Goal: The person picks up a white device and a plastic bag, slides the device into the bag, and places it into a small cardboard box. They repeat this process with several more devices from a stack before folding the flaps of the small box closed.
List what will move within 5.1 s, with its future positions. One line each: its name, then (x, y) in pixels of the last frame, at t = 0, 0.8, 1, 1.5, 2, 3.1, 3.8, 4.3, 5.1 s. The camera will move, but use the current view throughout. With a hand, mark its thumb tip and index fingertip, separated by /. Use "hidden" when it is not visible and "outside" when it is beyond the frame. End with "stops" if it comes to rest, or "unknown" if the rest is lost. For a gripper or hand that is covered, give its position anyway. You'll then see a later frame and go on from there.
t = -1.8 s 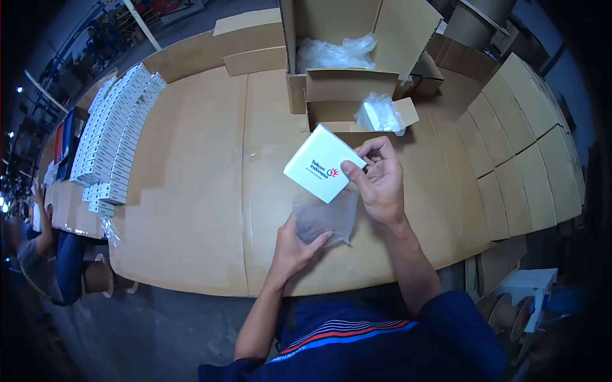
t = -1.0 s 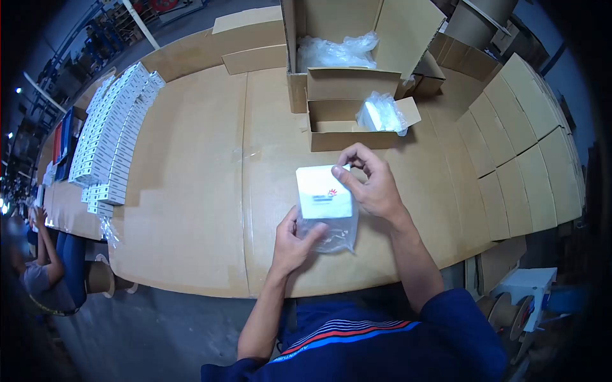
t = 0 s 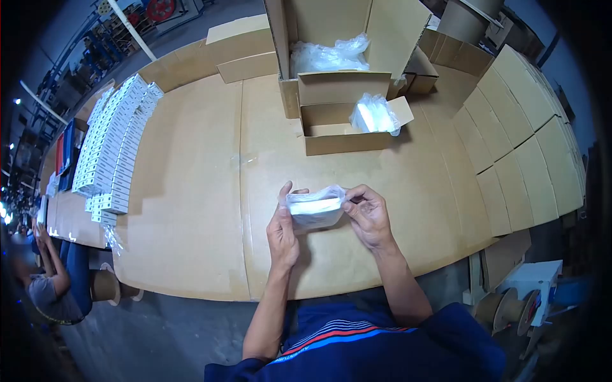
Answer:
white square device with logo: (315, 210) (324, 213) (320, 212) (322, 213) (350, 164) (367, 122) (352, 123) stops
clear plastic bag: (315, 207) (323, 210) (320, 210) (322, 211) (347, 164) (364, 121) (354, 121) stops
left hand: (280, 207)/(290, 184) (301, 202)/(311, 202) (294, 203)/(306, 203) (315, 212)/(307, 189) (337, 185)/(320, 154) (344, 161)/(349, 145) (135, 208)/(125, 197) (94, 198)/(83, 184) (90, 203)/(85, 193)
right hand: (344, 206)/(345, 200) (338, 201)/(339, 194) (336, 216)/(334, 206) (336, 221)/(331, 205) (368, 173)/(370, 160) (365, 131)/(367, 125) (186, 179)/(169, 160) (102, 178)/(83, 166) (101, 183)/(84, 172)

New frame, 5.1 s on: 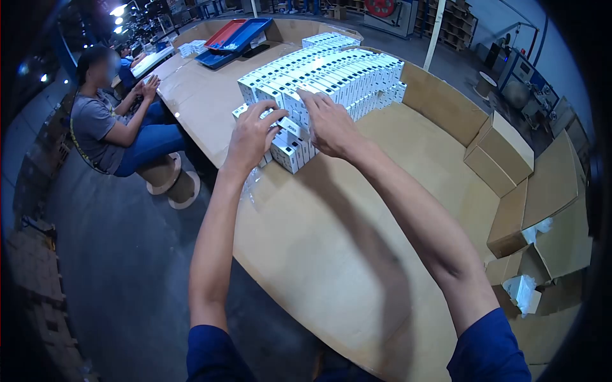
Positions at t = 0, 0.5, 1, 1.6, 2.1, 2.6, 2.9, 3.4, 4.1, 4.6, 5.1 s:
white square device with logo: (285, 127) (423, 205) (558, 262) (565, 246) (570, 237) (573, 218) (576, 212) (583, 231) (510, 334) (500, 346) (497, 351)
clear plastic bag: hidden hidden hidden (542, 225) (562, 232) (559, 215) (556, 209) (574, 218) (489, 336) (484, 356) (477, 364)
left hand: (277, 130)/(285, 115) (404, 233)/(420, 231) (551, 246)/(550, 244) (538, 225)/(537, 221) (563, 219)/(563, 218) (561, 210)/(555, 196) (540, 208)/(540, 195) (572, 228)/(566, 217) (505, 327)/(506, 305) (489, 351)/(494, 352) (495, 348)/(491, 345)
right hand: (312, 126)/(302, 91) (434, 235)/(429, 200) (555, 269)/(553, 264) (562, 248)/(561, 238) (564, 240)/(562, 232) (569, 217)/(566, 216) (575, 210)/(571, 209) (585, 231)/(579, 229) (496, 344)/(496, 341) (489, 355)/(483, 355) (482, 363)/(483, 360)

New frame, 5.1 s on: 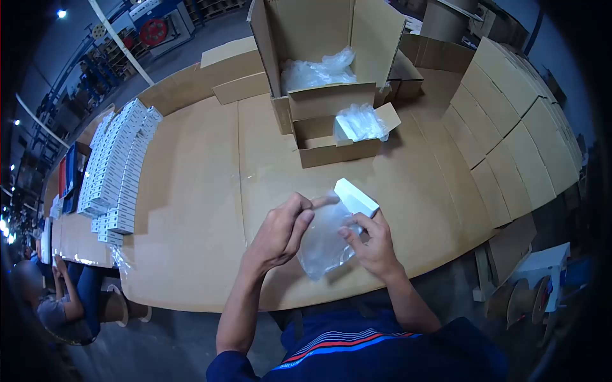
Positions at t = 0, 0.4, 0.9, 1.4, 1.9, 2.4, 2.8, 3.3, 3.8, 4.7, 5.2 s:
white square device with logo: (355, 202) (359, 202) (360, 173) (313, 192) (303, 195) (308, 199) (298, 200) (305, 211) (305, 213) (310, 220) (313, 214)
clear plastic bag: (325, 237) (315, 216) (318, 225) (315, 231) (314, 225) (318, 228) (304, 221) (304, 207) (303, 207) (309, 217) (312, 215)
left hand: (310, 211)/(305, 212) (317, 237)/(285, 197) (324, 239)/(306, 222) (321, 238)/(305, 222) (321, 233)/(302, 214) (308, 227)/(301, 214) (280, 217)/(288, 207) (276, 215)/(279, 200) (293, 212)/(289, 200) (277, 207)/(285, 197) (308, 218)/(305, 204)
right hand: (340, 229)/(348, 223) (343, 226)/(347, 222) (371, 179)/(386, 147) (335, 193)/(321, 190) (332, 186)/(310, 185) (327, 180)/(311, 185) (325, 206)/(326, 194) (331, 201)/(329, 193) (319, 209)/(324, 196) (321, 227)/(313, 209) (331, 219)/(326, 204)

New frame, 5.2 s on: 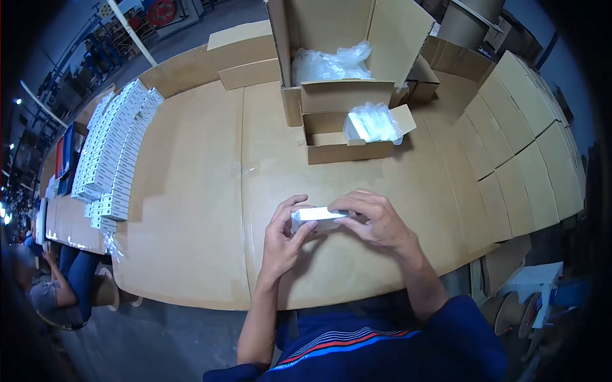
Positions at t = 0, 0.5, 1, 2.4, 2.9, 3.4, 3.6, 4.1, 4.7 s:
white square device with logo: (318, 217) (354, 110) (351, 126) stops
clear plastic bag: (318, 218) (353, 106) (349, 123) stops
white square device with logo: hidden hidden hidden (83, 193) (83, 190) (87, 196) (94, 185) (253, 130) (390, 24)
left hand: (314, 222)/(311, 206) (319, 182)/(309, 144) (314, 156)/(302, 139) (113, 199)/(101, 183) (91, 197)/(83, 181) (93, 203)/(86, 194) (107, 201)/(98, 194) (241, 157)/(236, 150) (350, 57)/(350, 52)
right hand: (339, 225)/(335, 209) (366, 132)/(371, 121) (356, 136)/(361, 128) (147, 160)/(127, 141) (111, 180)/(92, 169) (105, 175)/(87, 164) (109, 179)/(103, 151) (266, 146)/(256, 147) (393, 26)/(377, 24)

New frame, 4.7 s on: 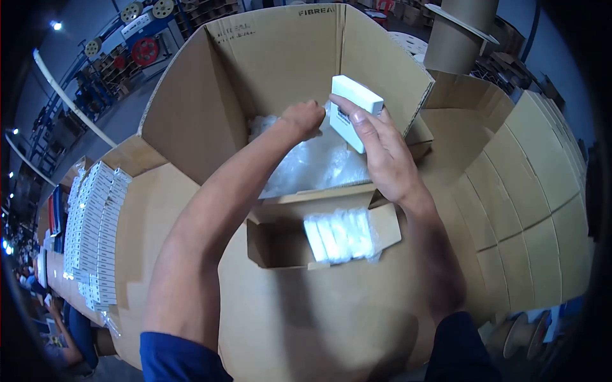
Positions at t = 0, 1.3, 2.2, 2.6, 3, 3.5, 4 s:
white square device with logo: (354, 113) (295, 321) (303, 353) (307, 353) (320, 344) (329, 350) outside
clear plastic bag: (318, 137) (272, 335) (287, 369) (280, 361) (278, 344) (277, 353) (281, 362)
left hand: (316, 129)/(316, 120) (247, 332)/(244, 319) (276, 368)/(267, 367) (259, 343)/(264, 345) (254, 349)/(245, 325) (296, 368)/(276, 350) (293, 370)/(278, 356)
right hand: (360, 113)/(338, 102) (295, 327)/(298, 320) (298, 359)/(300, 352) (303, 360)/(309, 352) (311, 351)/(316, 346) (335, 349)/(335, 335) (301, 375)/outside

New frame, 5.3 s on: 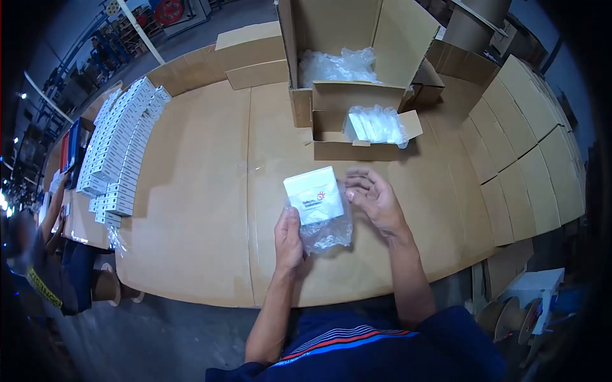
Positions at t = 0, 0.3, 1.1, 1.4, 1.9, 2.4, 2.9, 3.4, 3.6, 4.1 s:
white square device with logo: (314, 196) (320, 199) (330, 204) (330, 210) (326, 214) (388, 164) (388, 119) (350, 119) (347, 125) (339, 125)
clear plastic bag: (323, 223) (322, 212) (327, 200) (329, 206) (326, 211) (385, 164) (387, 116) (348, 117) (345, 123) (338, 123)
left hand: (290, 208)/(305, 199) (287, 202)/(299, 186) (318, 207)/(309, 186) (308, 203)/(320, 201) (295, 199)/(308, 192) (336, 169)/(336, 155) (349, 162)/(358, 148) (340, 171)/(349, 153) (338, 174)/(344, 160) (271, 182)/(273, 173)
right hand: (346, 194)/(343, 174) (348, 194)/(346, 191) (338, 209)/(342, 186) (354, 201)/(351, 197) (340, 220)/(336, 201) (399, 175)/(403, 162) (402, 136)/(409, 129) (353, 131)/(359, 127) (350, 136)/(356, 134) (354, 136)/(359, 122)

